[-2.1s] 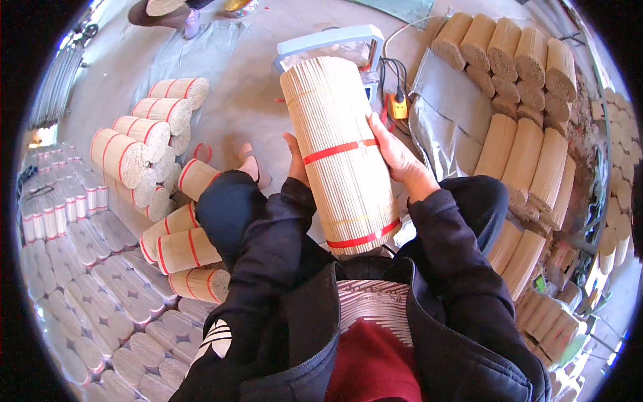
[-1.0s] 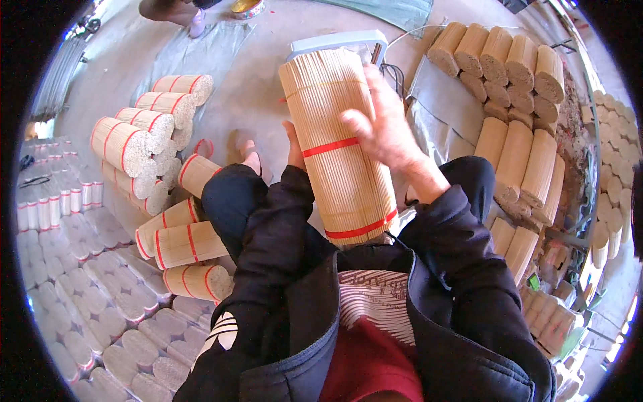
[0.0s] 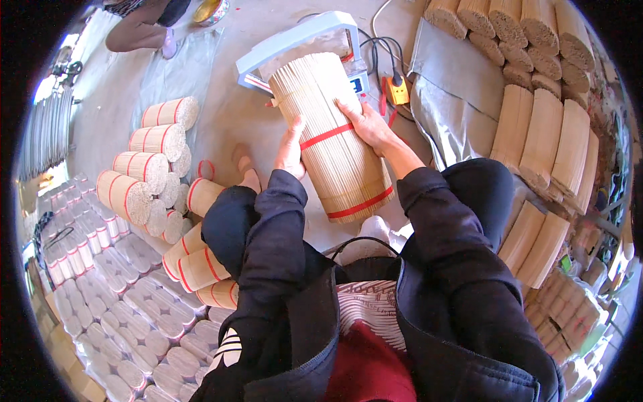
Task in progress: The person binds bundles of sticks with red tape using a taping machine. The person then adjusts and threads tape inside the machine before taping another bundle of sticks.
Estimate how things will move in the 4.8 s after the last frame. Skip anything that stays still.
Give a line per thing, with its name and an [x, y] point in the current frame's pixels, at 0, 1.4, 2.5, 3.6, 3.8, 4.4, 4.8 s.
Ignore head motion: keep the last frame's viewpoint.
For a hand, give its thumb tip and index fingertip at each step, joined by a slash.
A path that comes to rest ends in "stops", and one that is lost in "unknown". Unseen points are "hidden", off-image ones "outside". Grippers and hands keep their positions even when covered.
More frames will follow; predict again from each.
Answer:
stick bundle with red tape bands: [331, 138] [328, 121] [332, 120] [335, 143] [341, 146] [204, 223] [181, 248]
left hand: [298, 116]/[306, 115] [300, 96]/[309, 97] [301, 95]/[311, 96] [309, 118]/[316, 112] [297, 130]/[312, 116] [169, 221]/[206, 197] [159, 244]/[193, 223]
right hand: [338, 103]/[346, 109] [337, 83]/[338, 99] [337, 83]/[342, 98] [351, 102]/[348, 116] [369, 107]/[369, 120] [226, 224]/[234, 201] [192, 260]/[191, 245]

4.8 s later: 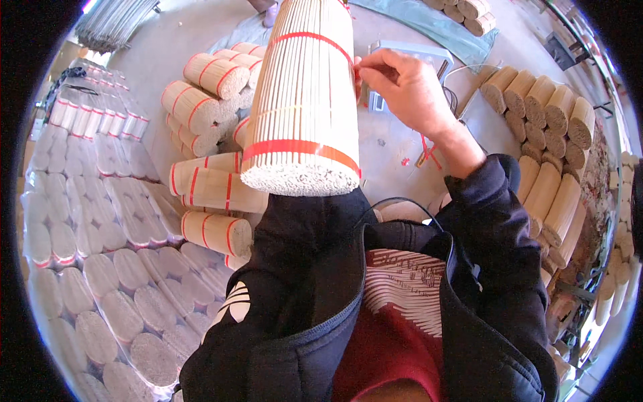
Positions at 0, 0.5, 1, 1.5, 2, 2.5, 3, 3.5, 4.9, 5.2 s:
stick bundle with red tape bands: [304, 90] [296, 98] [328, 102] [325, 50] [319, 64] [318, 66] [314, 70] [329, 64] hidden hidden
left hand: [304, 67]/[352, 73] [292, 89]/[338, 90] [278, 142]/[328, 133] [264, 31]/[293, 26] [298, 49]/[304, 58] [306, 55]/[307, 63] [301, 67]/[297, 66] [312, 82]/[311, 83] [532, 177]/[526, 178] [541, 180]/[536, 184]
right hand: [365, 74]/[366, 70] [351, 67]/[353, 64] [388, 61]/[386, 60] [394, 1]/[368, 25] [333, 58]/[336, 74] [324, 73]/[327, 81] [311, 83]/[319, 91] [387, 127]/[386, 125] [570, 219]/[567, 230] [570, 216]/[564, 228]

